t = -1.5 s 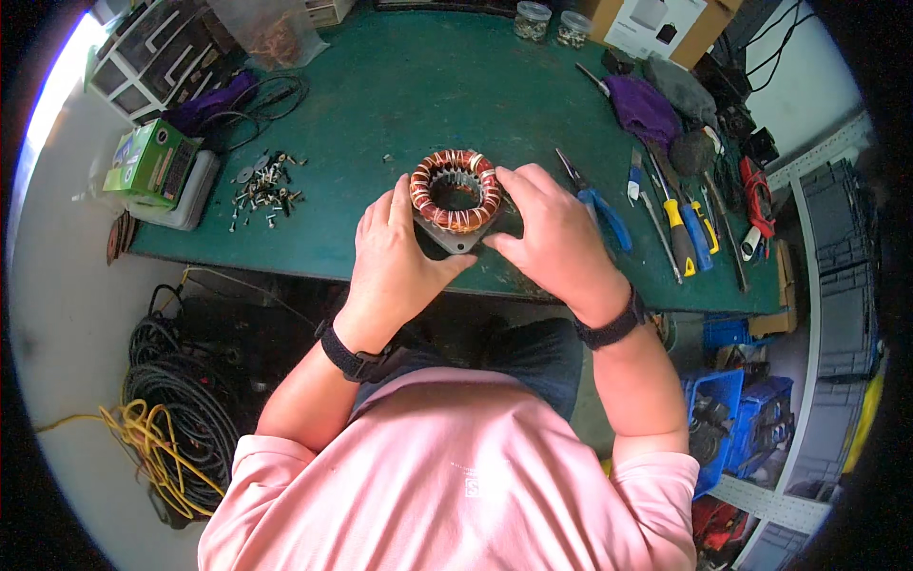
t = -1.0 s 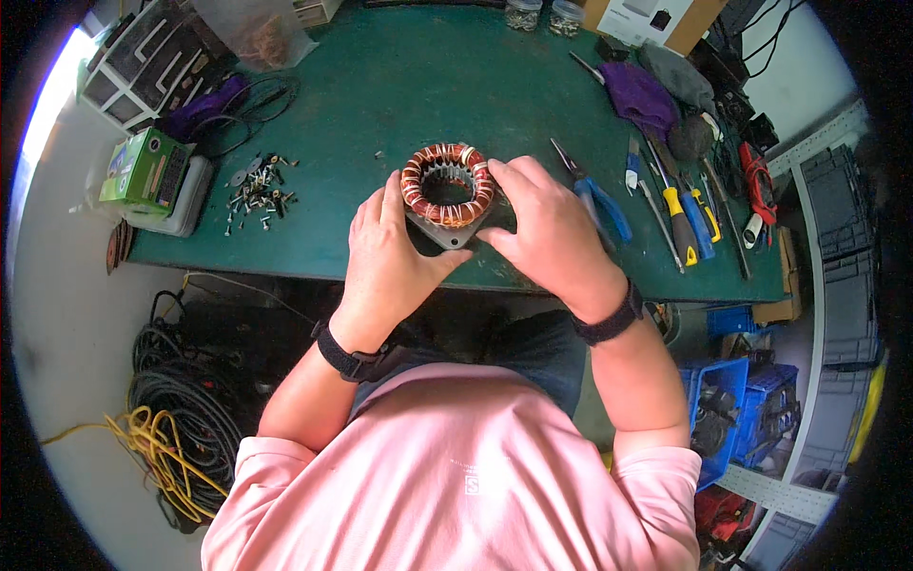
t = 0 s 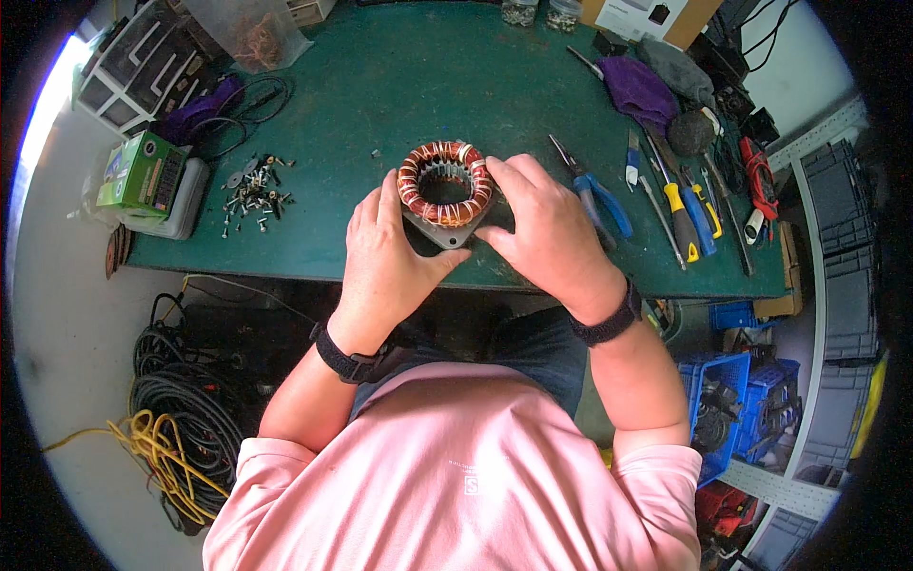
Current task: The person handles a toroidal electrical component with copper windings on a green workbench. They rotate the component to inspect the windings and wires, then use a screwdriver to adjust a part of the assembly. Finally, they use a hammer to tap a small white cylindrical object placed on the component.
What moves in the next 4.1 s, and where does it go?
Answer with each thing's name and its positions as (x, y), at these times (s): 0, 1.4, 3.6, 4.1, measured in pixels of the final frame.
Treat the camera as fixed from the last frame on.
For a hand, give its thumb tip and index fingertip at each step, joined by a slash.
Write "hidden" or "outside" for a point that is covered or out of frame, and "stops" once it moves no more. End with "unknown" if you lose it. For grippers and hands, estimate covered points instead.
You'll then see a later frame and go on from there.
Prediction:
copper-wound motor stator: (445, 191) (444, 192) (475, 182) (483, 184)
left hand: (453, 255)/(393, 168) (451, 253)/(390, 168) (465, 242)/(418, 170) (457, 249)/(423, 181)
right hand: (485, 228)/(492, 171) (483, 227)/(490, 168) (510, 187)/(504, 179) (521, 185)/(519, 169)

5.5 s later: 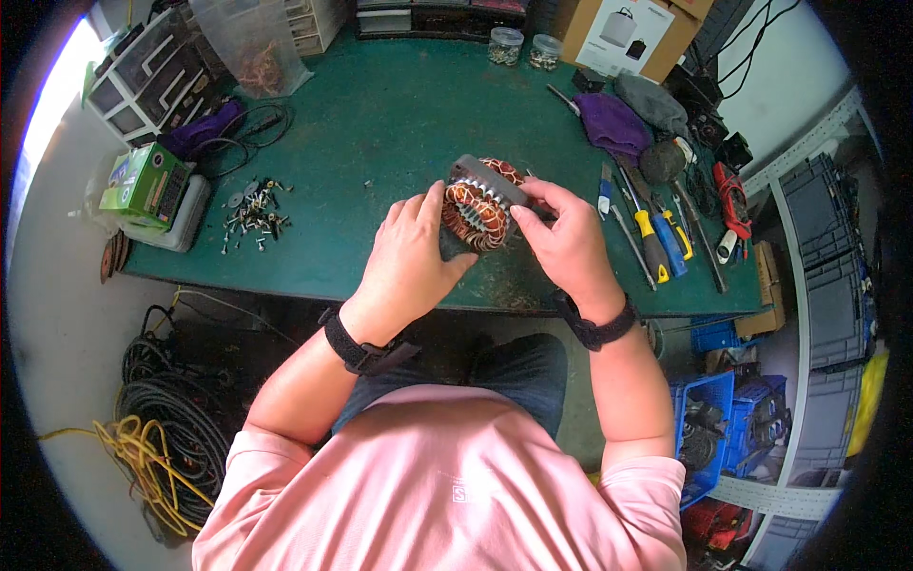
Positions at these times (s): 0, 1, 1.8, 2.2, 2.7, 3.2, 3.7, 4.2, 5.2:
copper-wound motor stator: (484, 203) (480, 204) (463, 221) (455, 227) (447, 237) (453, 229) (473, 218) (493, 201) (486, 175)
right hand: (516, 209)/(522, 191) (512, 231)/(524, 203) (487, 266)/(496, 234) (469, 287)/(478, 241) (456, 303)/(457, 254) (471, 275)/(480, 232) (496, 251)/(502, 212) (525, 188)/(521, 175) (512, 144)/(511, 153)

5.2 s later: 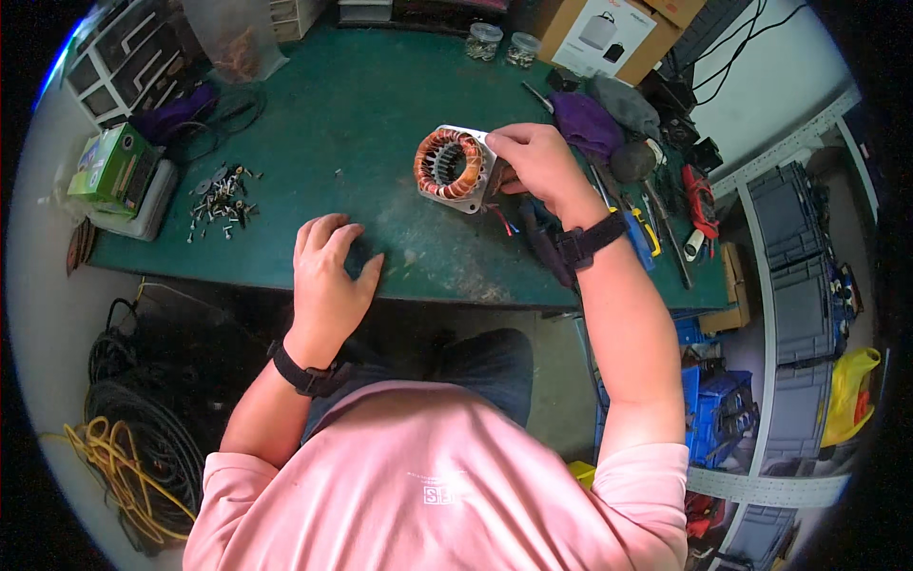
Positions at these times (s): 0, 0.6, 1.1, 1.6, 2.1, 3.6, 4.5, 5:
copper-wound motor stator: (458, 167) (456, 168) (454, 164) (453, 159) (453, 158) (438, 157) (425, 151) (422, 146)
left hand: (369, 260)/(357, 229) (384, 256)/(372, 222) (422, 243)/(413, 187) (356, 252)/(346, 224) (343, 253)/(333, 232) (422, 160)/(410, 169) (407, 149)/(400, 162) (404, 134)/(398, 152)
right hand: (486, 137)/(484, 146) (485, 150)/(482, 145) (479, 145)/(480, 147) (475, 131)/(474, 142) (474, 126)/(473, 137) (430, 129)/(453, 128) (454, 184)/(473, 193) (455, 169)/(468, 178)

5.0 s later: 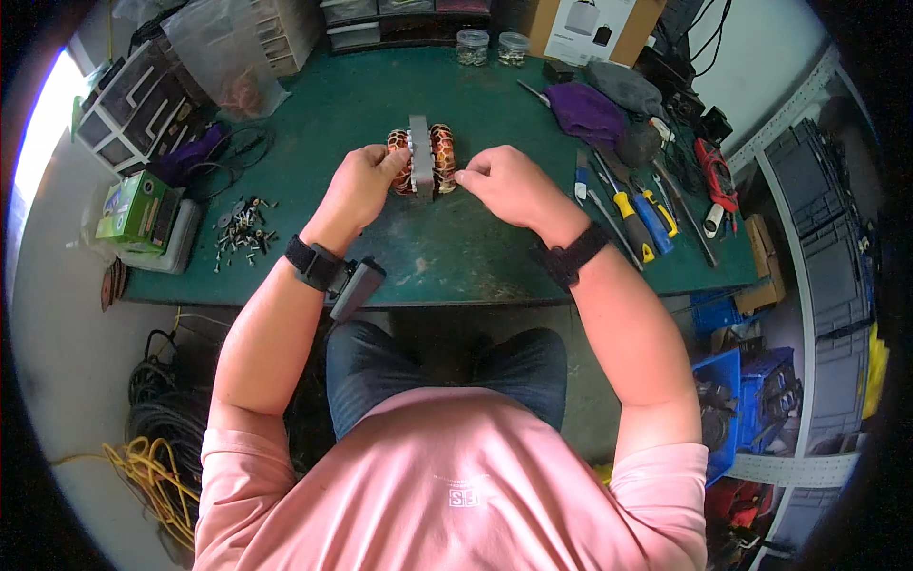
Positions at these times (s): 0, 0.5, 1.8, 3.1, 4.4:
copper-wound motor stator: (422, 158) (412, 156) (418, 232) (423, 246) (430, 257)
left hand: (403, 150)/(402, 167) (394, 142)/(401, 161) (394, 209)/(401, 235) (405, 290)/(408, 276) (410, 294)/(416, 275)
right hand: (455, 176)/(471, 184) (441, 152)/(452, 169) (431, 201)/(444, 234) (448, 266)/(461, 265) (455, 287)/(463, 276)

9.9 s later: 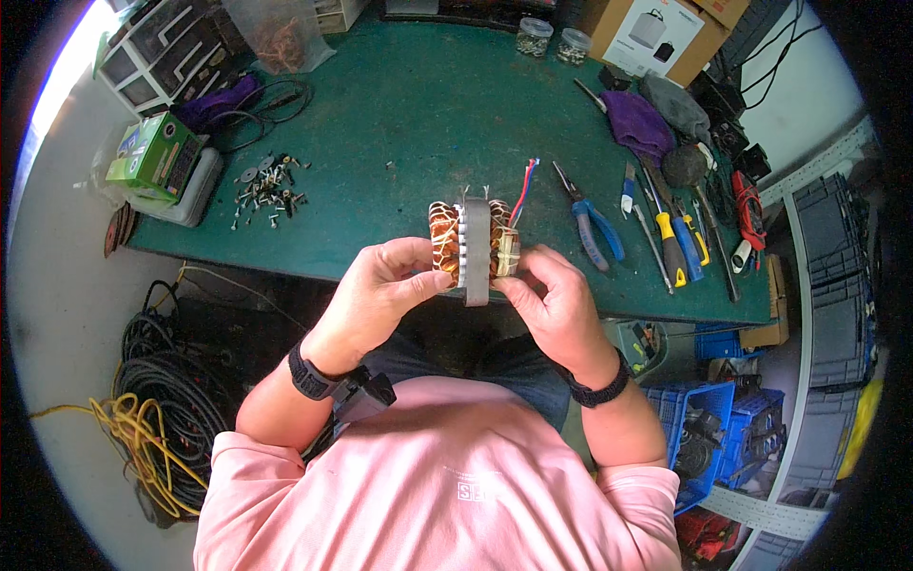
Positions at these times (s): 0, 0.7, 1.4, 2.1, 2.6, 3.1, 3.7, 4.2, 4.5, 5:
copper-wound motor stator: (475, 247) (476, 245) (474, 238) (461, 190) stops
right hand: (497, 281)/(506, 271) (498, 280)/(509, 271) (498, 269)/(508, 264) (494, 176)/(487, 185) (518, 164)/(508, 152) (500, 213)/(479, 186) (499, 224)/(478, 199) (540, 231)/(531, 206) (591, 272)/(595, 247) (609, 268)/(619, 250)

